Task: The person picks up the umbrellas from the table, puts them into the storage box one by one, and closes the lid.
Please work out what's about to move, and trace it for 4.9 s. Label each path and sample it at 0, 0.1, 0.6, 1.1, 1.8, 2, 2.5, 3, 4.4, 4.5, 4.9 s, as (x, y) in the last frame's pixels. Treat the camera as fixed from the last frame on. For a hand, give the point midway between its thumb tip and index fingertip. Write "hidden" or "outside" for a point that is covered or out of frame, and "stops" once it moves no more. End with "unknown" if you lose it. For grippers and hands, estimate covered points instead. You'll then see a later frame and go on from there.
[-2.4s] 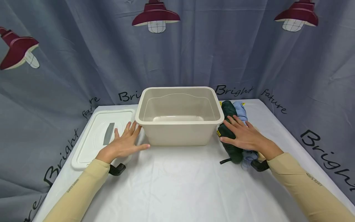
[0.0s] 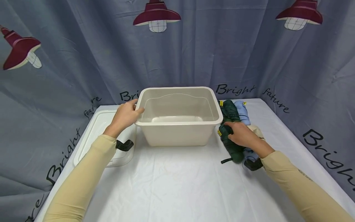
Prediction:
dark green folded umbrella: (231, 144) (230, 144) (229, 144) (228, 143) (228, 144) (227, 143) (228, 144) (228, 143) (235, 117) (234, 115) (232, 106)
right hand: (231, 129) (231, 129) (228, 129) (225, 130) (223, 129) (223, 130) (224, 131) (224, 129) (232, 104) (232, 101) (230, 91)

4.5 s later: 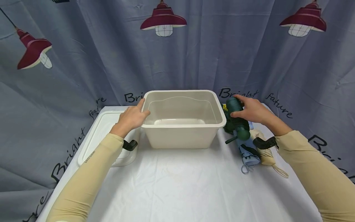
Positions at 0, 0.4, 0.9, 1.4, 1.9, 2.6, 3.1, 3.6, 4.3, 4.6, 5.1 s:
dark green folded umbrella: (238, 118) (236, 109) (221, 101) (204, 97) (189, 99) (176, 107) (170, 111) (167, 115) (165, 119) (164, 121) (163, 122)
right hand: (236, 105) (233, 95) (218, 87) (202, 84) (187, 88) (173, 98) (169, 108) (167, 112) (165, 117) (163, 119) (162, 121)

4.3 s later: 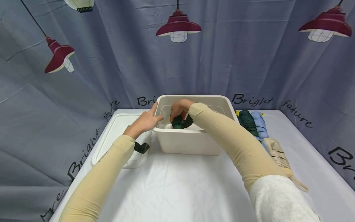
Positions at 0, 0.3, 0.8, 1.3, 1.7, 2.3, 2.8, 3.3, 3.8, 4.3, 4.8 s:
dark green folded umbrella: (177, 123) (176, 125) (175, 126) (173, 126) (172, 126) stops
right hand: (177, 121) (175, 123) (173, 125) (172, 126) (172, 126) (169, 125) (169, 123) (173, 126) (170, 125) (170, 125) (175, 120)

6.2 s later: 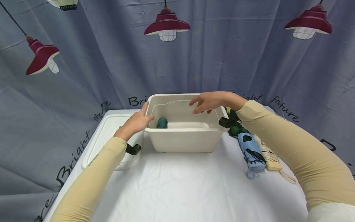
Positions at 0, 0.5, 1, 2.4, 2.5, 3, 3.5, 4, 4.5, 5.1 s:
right hand: (195, 110) (215, 109) (233, 110) (250, 133) (250, 134) (249, 138) (249, 137) (246, 138) (245, 140) (244, 140)

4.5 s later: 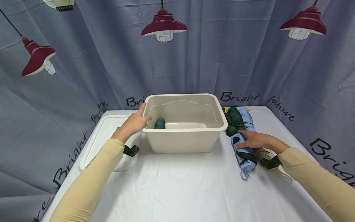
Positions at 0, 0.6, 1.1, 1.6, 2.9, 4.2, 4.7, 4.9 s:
light blue and black folded umbrella: (243, 152) (243, 152) (243, 150) (242, 141) (238, 114) (213, 105) (200, 103) (195, 104)
right hand: (242, 139) (241, 140) (240, 137) (238, 127) (235, 98) (210, 91) (197, 91) (192, 91)

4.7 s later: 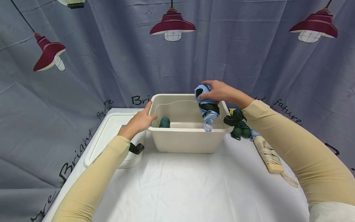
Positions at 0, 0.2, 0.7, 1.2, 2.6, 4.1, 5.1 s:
light blue and black folded umbrella: (207, 104) (202, 104) (194, 107) (188, 113) (181, 123) (174, 124) (173, 124)
right hand: (204, 91) (199, 92) (191, 96) (184, 104) (178, 121) (177, 123) (175, 122)

